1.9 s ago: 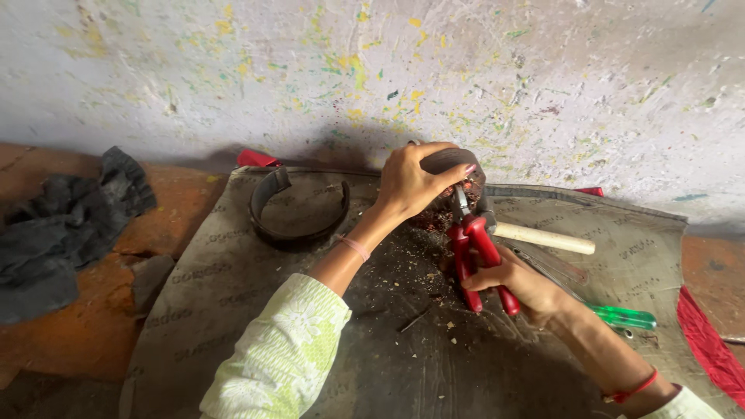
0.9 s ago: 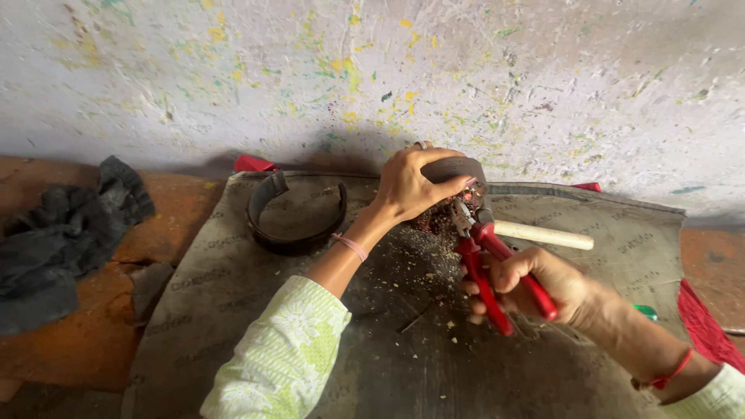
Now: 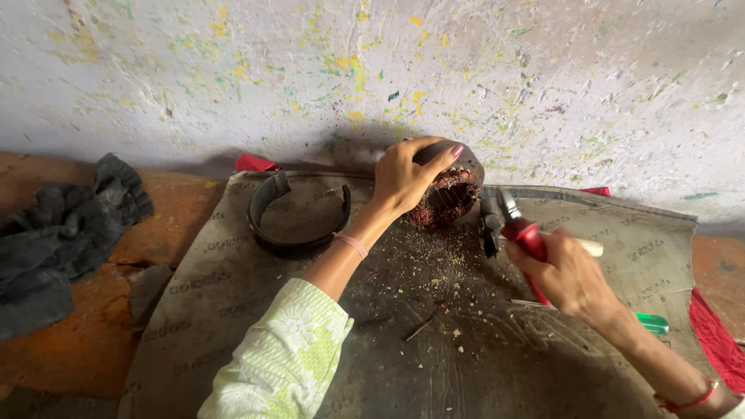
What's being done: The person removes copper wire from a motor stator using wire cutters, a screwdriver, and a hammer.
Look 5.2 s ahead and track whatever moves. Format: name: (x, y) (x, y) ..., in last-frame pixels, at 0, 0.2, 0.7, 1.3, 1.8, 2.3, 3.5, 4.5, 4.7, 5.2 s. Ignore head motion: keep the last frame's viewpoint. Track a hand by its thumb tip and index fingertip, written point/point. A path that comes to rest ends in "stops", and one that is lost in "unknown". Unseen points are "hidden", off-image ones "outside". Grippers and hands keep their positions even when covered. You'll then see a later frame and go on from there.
motor stator with copper windings: (445, 186) (448, 186) (452, 187) (451, 185) (451, 183) (453, 184) (458, 186) (459, 183) (459, 183) (458, 190)
red-handled wire cutters: (527, 243) (503, 249) (490, 241) (484, 241) (484, 238) (481, 240) (531, 223) (527, 229) stops
left hand: (456, 155)/(449, 152) (463, 153)/(455, 148) (471, 159)/(462, 152) (474, 157)/(459, 151) (473, 156)/(459, 154) (474, 158)/(460, 150) (460, 199)/(463, 142) (473, 190)/(461, 142) (469, 194)/(464, 144) (426, 180)/(473, 143)
right hand: (513, 249)/(526, 259) (497, 256)/(500, 278) (479, 241)/(482, 262) (470, 243)/(481, 258) (466, 255)/(485, 247) (459, 266)/(467, 258) (511, 226)/(513, 214) (510, 238)/(500, 236) (521, 232)/(515, 219) (516, 236)/(505, 237)

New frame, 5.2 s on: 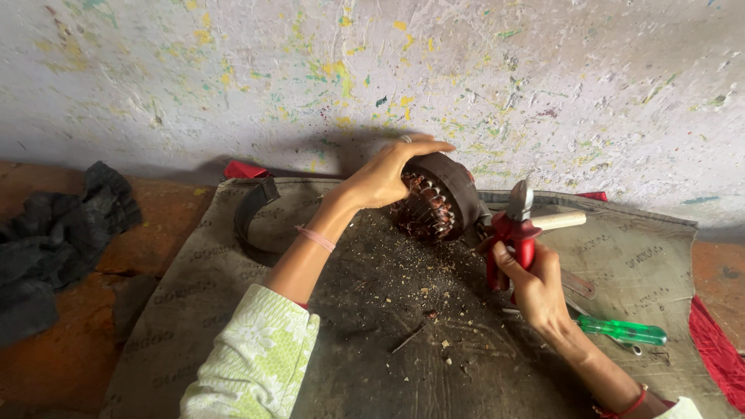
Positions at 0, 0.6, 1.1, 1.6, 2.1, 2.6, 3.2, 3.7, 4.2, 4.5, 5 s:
motor stator with copper windings: (438, 197) (449, 192) (455, 199) (454, 209) (457, 213) (458, 213) (452, 206) stops
red-handled wire cutters: (512, 237) (503, 237) (487, 284) (490, 288) (502, 282) (494, 296) (489, 289) (496, 284) (507, 282) (507, 278) (469, 285)
left hand: (406, 186)/(451, 149) (458, 228)/(435, 142) (437, 239)/(461, 151) (427, 244)/(468, 163) (432, 244)/(476, 166) (428, 243)/(476, 170) (462, 189)/(468, 163) (468, 192)/(473, 163) (468, 188)/(477, 167) (471, 188)/(477, 167) (466, 184)/(473, 167)
right hand: (496, 243)/(486, 244) (491, 247)/(483, 258) (480, 286)/(478, 297) (479, 285)/(480, 289) (484, 271)/(485, 293) (482, 322)/(471, 292) (472, 285)/(465, 296) (480, 271)/(478, 285) (486, 270)/(484, 285) (481, 262)/(480, 283) (470, 291)/(475, 276)

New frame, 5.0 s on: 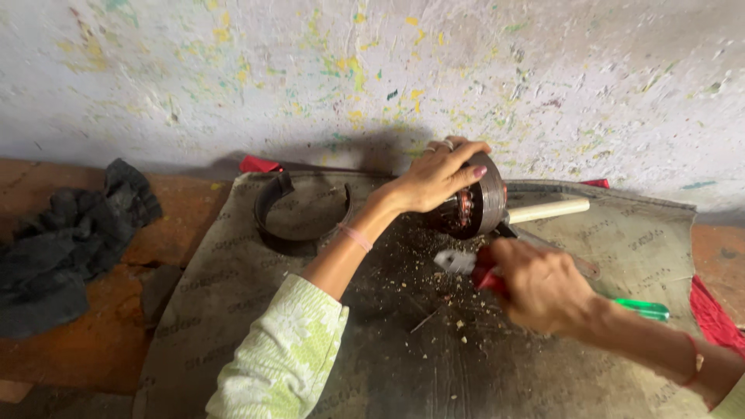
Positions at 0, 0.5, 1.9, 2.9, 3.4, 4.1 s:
red-handled wire cutters: (487, 271) (512, 274) (528, 274) (509, 253) (509, 247) (498, 246)
left hand: (482, 173)/(488, 156) (490, 180)/(493, 158) (495, 201)/(504, 171) (486, 173)/(483, 155) (484, 175)/(482, 159) (484, 164)/(475, 150)
right hand: (488, 277)/(492, 263) (496, 266)/(495, 281) (515, 294)/(513, 285) (497, 242)/(485, 246) (495, 243)/(484, 247) (495, 273)/(474, 258)

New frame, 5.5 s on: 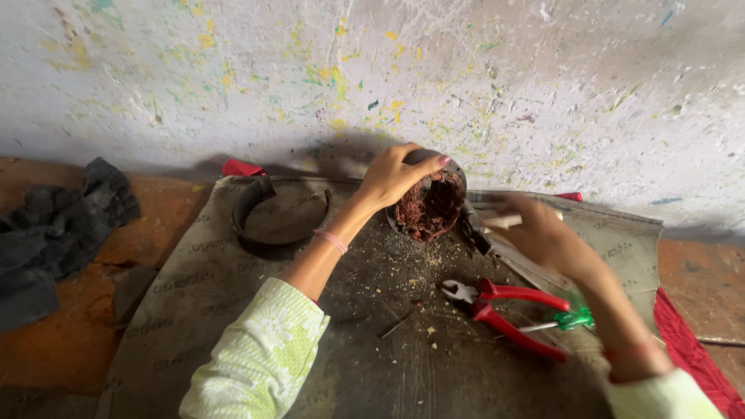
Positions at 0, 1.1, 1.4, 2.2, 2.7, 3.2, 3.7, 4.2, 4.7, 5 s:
motor stator with copper windings: (427, 196) (438, 213) (440, 216) (437, 217) (427, 214) (431, 218) (428, 211) stops
wooden-handled hammer: (504, 221) (515, 221) (514, 223) (517, 226) (506, 232) (522, 219) (488, 233) (536, 214) (479, 225) (484, 225)
left hand: (442, 163)/(432, 176) (459, 168)/(452, 176) (455, 239)/(459, 199) (452, 213)/(449, 209) (441, 190)/(436, 179) (435, 182)/(436, 192) (430, 173)/(420, 194) (426, 169)/(411, 196) stops
right hand: (483, 231)/(485, 200) (513, 199)/(513, 207) (517, 215)/(520, 209) (504, 234)/(506, 221) (523, 222)/(518, 216) (529, 227)/(536, 218) (498, 231)/(500, 223) (534, 220)/(531, 209) (488, 230)/(501, 231) (492, 234)/(512, 236)

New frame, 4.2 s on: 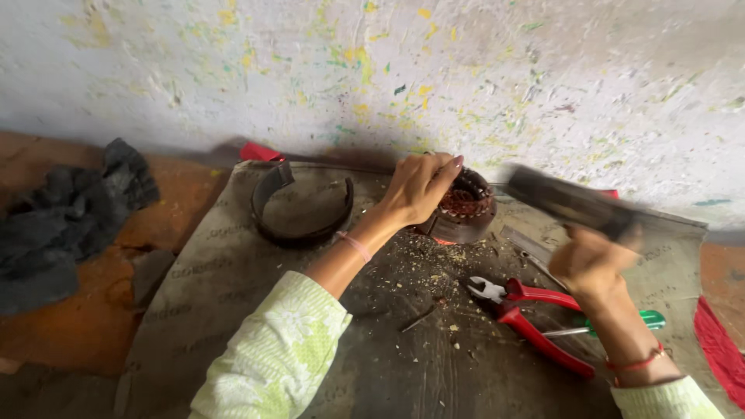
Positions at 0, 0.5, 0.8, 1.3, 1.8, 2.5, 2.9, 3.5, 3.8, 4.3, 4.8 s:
motor stator with copper windings: (458, 206) (455, 204) (458, 203) (457, 204) (459, 203) (459, 205) (460, 204) (454, 206) (444, 209) (446, 209) (439, 207)
wooden-handled hammer: (573, 213) (507, 223) (512, 222) (560, 211) (504, 231) (512, 239) (571, 197) (564, 203) (531, 216) (544, 216) (519, 241)
left hand: (454, 162)/(435, 189) (454, 160)/(436, 188) (455, 162)/(438, 185) (450, 168)/(451, 181) (456, 168)/(442, 191) (476, 162)/(453, 150) (511, 223)/(459, 158) (458, 239)/(468, 172) (472, 191)/(469, 150) (445, 140)/(446, 163) (439, 137)/(446, 163)
right hand: (571, 220)/(567, 207) (517, 228)/(531, 230) (520, 232)/(542, 235) (559, 220)/(550, 206) (518, 232)/(518, 223) (509, 240)/(522, 235) (578, 196)/(567, 210) (568, 205)/(562, 224) (525, 221)/(525, 214) (531, 221)/(541, 211) (504, 243)/(521, 223)

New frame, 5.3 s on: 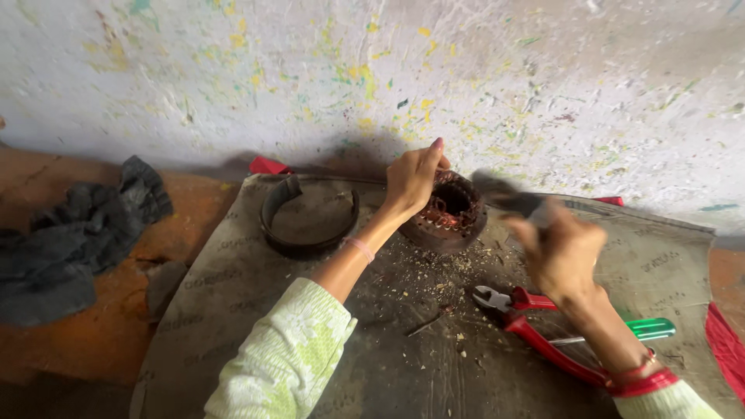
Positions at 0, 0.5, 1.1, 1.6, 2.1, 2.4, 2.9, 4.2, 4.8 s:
motor stator with copper windings: (443, 213) (441, 215) (446, 208) (442, 215) (446, 212) (454, 217) (464, 215) (483, 219) (483, 219)
wooden-handled hammer: (527, 209) (493, 238) (540, 221) (507, 211) (576, 210) (602, 238) (593, 260) (614, 270) (614, 270)
green-handled screwdriver: (626, 332) (626, 332) (626, 332) (626, 332) (626, 332) (626, 332) (626, 332) hidden (550, 149)
left hand: (437, 145)/(443, 173) (434, 146)/(445, 173) (433, 137)/(450, 169) (432, 145)/(443, 177) (451, 157)/(450, 167) (479, 194)/(458, 176) (440, 242)/(473, 188) (655, 349)/(655, 345) (541, 156)/(539, 153)
right hand: (512, 219)/(531, 212) (481, 247)/(504, 220) (514, 231)/(517, 227) (501, 222)/(511, 217) (555, 215)/(572, 212) (577, 249)/(593, 234) (564, 285)/(576, 273) (717, 209)/(710, 179) (616, 209)/(611, 202)

